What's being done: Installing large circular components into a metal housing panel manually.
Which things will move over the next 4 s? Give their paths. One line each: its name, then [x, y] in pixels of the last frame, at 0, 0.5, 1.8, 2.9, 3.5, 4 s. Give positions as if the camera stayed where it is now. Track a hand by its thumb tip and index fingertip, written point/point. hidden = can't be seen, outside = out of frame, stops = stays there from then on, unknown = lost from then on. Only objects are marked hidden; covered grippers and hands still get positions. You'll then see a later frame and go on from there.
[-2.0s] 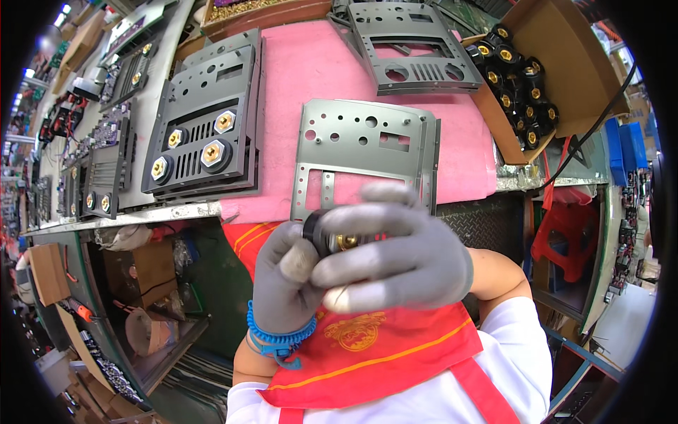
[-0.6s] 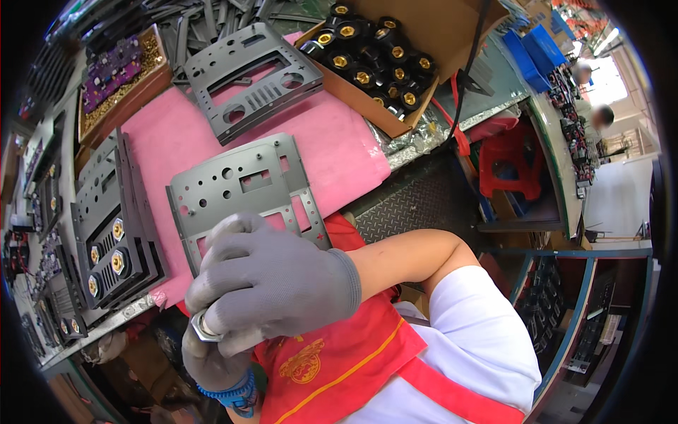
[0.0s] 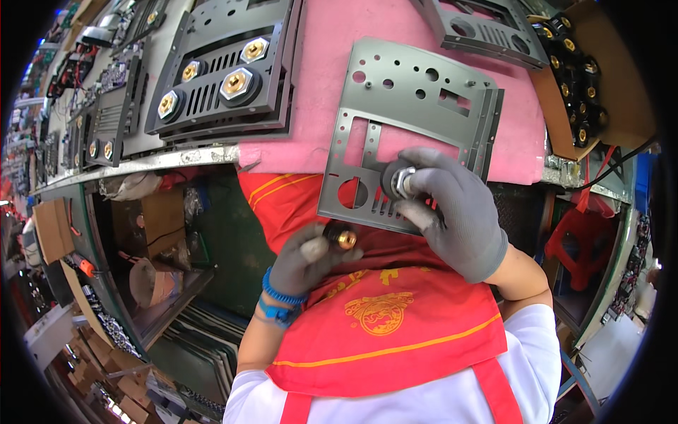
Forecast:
grey metal housing panel: [408, 140] [400, 161] [414, 151] [408, 149] [393, 148] [416, 141]
black round socket with brass core: [342, 237] [362, 232] [366, 220] [343, 218] [330, 190] [360, 187]
black ring cap with silver hex nut: [400, 181] [388, 187] [366, 219] [349, 218] [330, 190] [360, 187]
left hand: [316, 244]/[346, 225] [329, 231]/[361, 211] [330, 216]/[378, 206] [319, 211]/[369, 192] [282, 169]/[335, 180] [395, 248]/[402, 217]
right hand: [402, 207]/[411, 185] [393, 213]/[397, 189] [382, 256]/[373, 214] [373, 239]/[346, 223] [568, 112]/[575, 81] [512, 158]/[534, 103]

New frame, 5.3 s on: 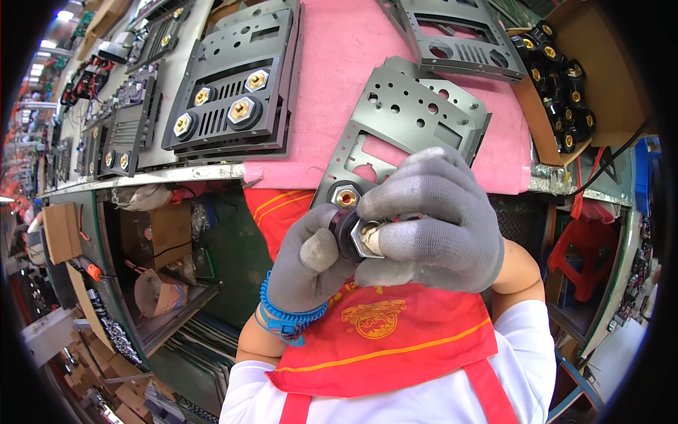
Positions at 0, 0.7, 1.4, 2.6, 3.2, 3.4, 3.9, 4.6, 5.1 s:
grey metal housing panel: [397, 154] [392, 169] [397, 159] [401, 159] [397, 159] [380, 156] [246, 24] [233, 47] [233, 47]
black round socket with brass core: [345, 197] [331, 206] [334, 202] [344, 203] [343, 205] [324, 220] [189, 60] [193, 87] [193, 87]
black ring cap with silver hex nut: [345, 197] [331, 206] [334, 202] [344, 203] [343, 205] [324, 219] [189, 60] [193, 87] [193, 87]
black round socket with brass core: [345, 231] [406, 242] [408, 239] [415, 237] [410, 243] [410, 247] [343, 167] [247, 67] [247, 67]
black ring cap with silver hex nut: [363, 236] [409, 171] [409, 238] [413, 233] [408, 239] [410, 247] [343, 167] [247, 67] [247, 67]
left hand: [323, 242]/[359, 223] [380, 235]/[405, 227] [380, 251]/[403, 218] [381, 220]/[402, 222] [395, 237]/[405, 229] [385, 239]/[396, 232] [232, 135]/[210, 129] [327, 199]/[323, 178] [375, 221]/[386, 206]
right hand: [368, 272]/[375, 244] [407, 197]/[417, 174] [422, 260]/[416, 241] [420, 267]/[434, 235] [428, 267]/[418, 246] [421, 276]/[408, 239] [246, 85]/[210, 40] [445, 63]/[427, 35] [569, 104]/[585, 93]

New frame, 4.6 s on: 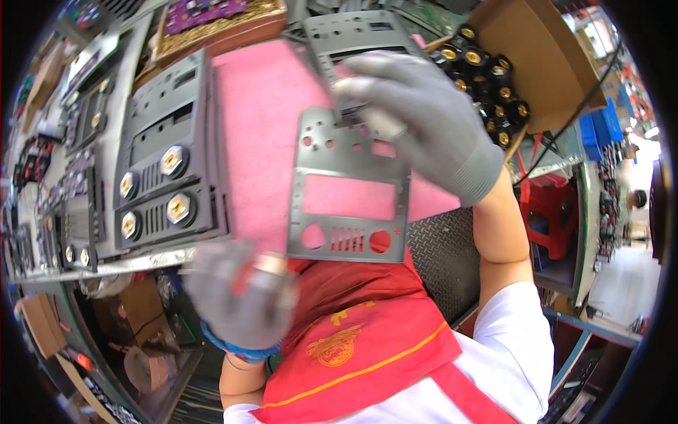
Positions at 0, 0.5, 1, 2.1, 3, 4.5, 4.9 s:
grey metal housing panel: [351, 189] [351, 189] [351, 189] [351, 189] [351, 189] [349, 211] [344, 207]
black round socket with brass core: hidden [508, 96] [364, 250] [291, 306] [300, 299] [317, 273] [314, 270]
black ring cap with silver hex nut: hidden [508, 96] [370, 248] [305, 307] [311, 298] [319, 273] [316, 270]
left hand: [281, 270]/[273, 255] [331, 271]/[338, 256] [364, 276]/[360, 252] [279, 307]/[306, 280] [289, 301]/[321, 281] [286, 263]/[332, 245] [288, 267]/[338, 249]
right hand: [370, 111]/[348, 86] [503, 100]/[519, 84] [384, 274]/[352, 217] [319, 321]/[317, 308] [326, 315]/[317, 299] [350, 278]/[331, 270] [346, 278]/[326, 266]

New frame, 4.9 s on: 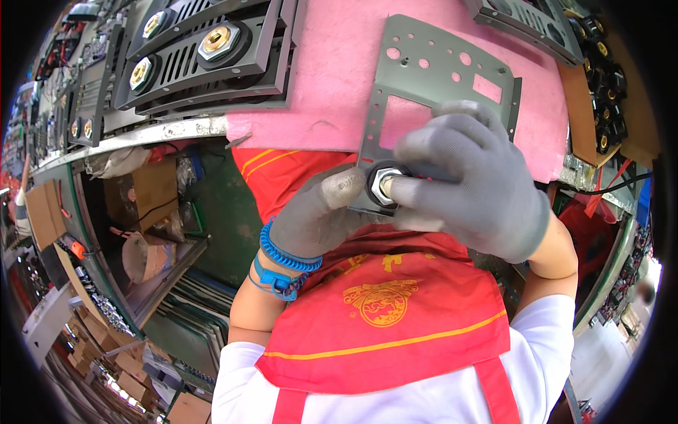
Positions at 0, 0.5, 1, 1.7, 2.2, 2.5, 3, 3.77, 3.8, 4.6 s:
grey metal housing panel: [440, 119] [441, 116] [446, 119] [421, 112] [422, 101] stops
black round socket with brass core: [388, 185] [389, 182] [397, 184] [356, 151] [363, 147] stops
black ring cap with silver hex nut: [388, 185] [389, 182] [397, 184] [356, 151] [363, 147] stops
black round socket with brass core: hidden hidden hidden hidden [620, 102] [518, 112] [423, 162] [414, 188] [414, 188] [397, 210]
black ring cap with silver hex nut: hidden hidden hidden hidden [620, 102] [518, 112] [441, 164] [435, 193] [434, 193] [418, 215]
left hand: [353, 170]/[412, 169] [349, 168]/[404, 168] [351, 170]/[403, 163] [282, 165]/[336, 149] [338, 218]/[355, 202] [407, 252]/[423, 215] [426, 209]/[404, 163] [392, 229]/[396, 186] [395, 223]/[395, 182] [382, 227]/[380, 207]
right hand: [416, 209]/[400, 185] [412, 221]/[409, 187] [415, 233]/[447, 201] [537, 105]/[549, 57] [616, 100]/[624, 90] [572, 98]/[497, 70] [446, 187]/[457, 129] [452, 190]/[488, 139] [432, 216]/[468, 166] [422, 238]/[433, 233]

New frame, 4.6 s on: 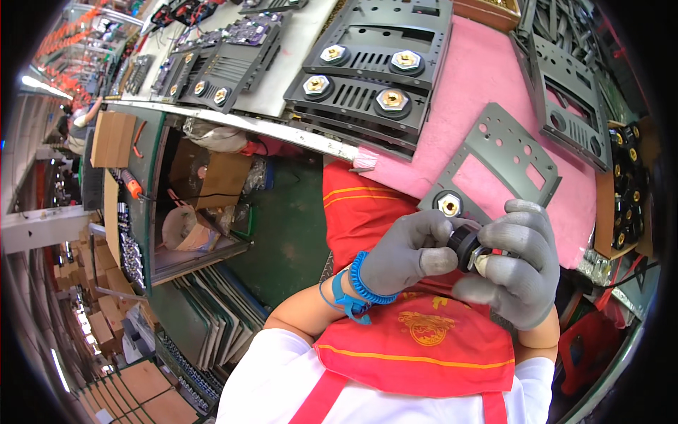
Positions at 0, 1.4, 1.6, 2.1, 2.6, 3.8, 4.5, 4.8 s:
black round socket with brass core: [449, 205] [425, 201] [429, 191] [439, 193] [437, 194] [438, 203] stops
black ring cap with silver hex nut: [449, 205] [425, 201] [429, 191] [439, 193] [437, 194] [438, 203] stops
black round socket with brass core: [464, 248] [476, 259] [480, 251] [490, 245] [490, 246] [486, 251] [479, 245] [484, 253]
black ring cap with silver hex nut: [476, 254] [501, 207] [497, 209] [491, 244] [492, 244] [493, 248] [491, 238] [494, 246]
left hand: [451, 257]/[451, 247] [457, 250]/[479, 249] [455, 254]/[478, 241] [475, 216]/[498, 230] [476, 218]/[495, 230] [473, 223]/[490, 239] [468, 250]/[480, 228] [467, 257]/[477, 231]
right hand: [474, 272]/[485, 263] [491, 228]/[509, 212] [492, 237]/[507, 221] [499, 271]/[500, 251] [500, 264]/[506, 248] [501, 259]/[505, 244] [495, 263]/[496, 236] [495, 275]/[499, 242]

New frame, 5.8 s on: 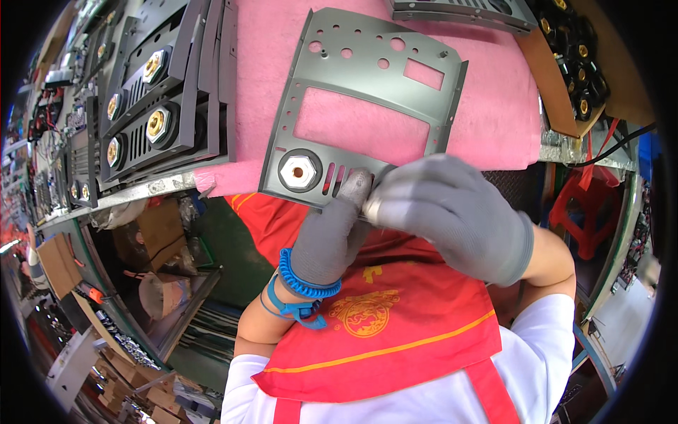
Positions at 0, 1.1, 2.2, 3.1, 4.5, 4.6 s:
grey metal housing panel: [362, 117] [385, 130] [376, 132] [359, 132] [125, 53] [125, 53]
black round socket with brass core: [299, 171] [305, 162] [301, 169] [287, 185] [98, 113] [98, 113]
black ring cap with silver hex nut: [299, 171] [305, 162] [301, 169] [287, 185] [98, 113] [98, 113]
black round socket with brass core: [381, 201] [351, 237] [358, 228] [371, 216] [133, 70] [133, 70]
black ring cap with silver hex nut: [381, 201] [376, 222] [378, 219] [378, 217] [133, 70] [133, 70]
left hand: [365, 214]/[364, 178] [316, 200]/[362, 182] [321, 193]/[359, 177] [365, 228]/[364, 191] [71, 155]/[73, 134] [47, 169]/[43, 142]
right hand: [408, 227]/[381, 214] [401, 237]/[350, 200] [407, 225]/[352, 195] [418, 246]/[386, 219] [358, 349]/[311, 299] [370, 329]/[332, 268]

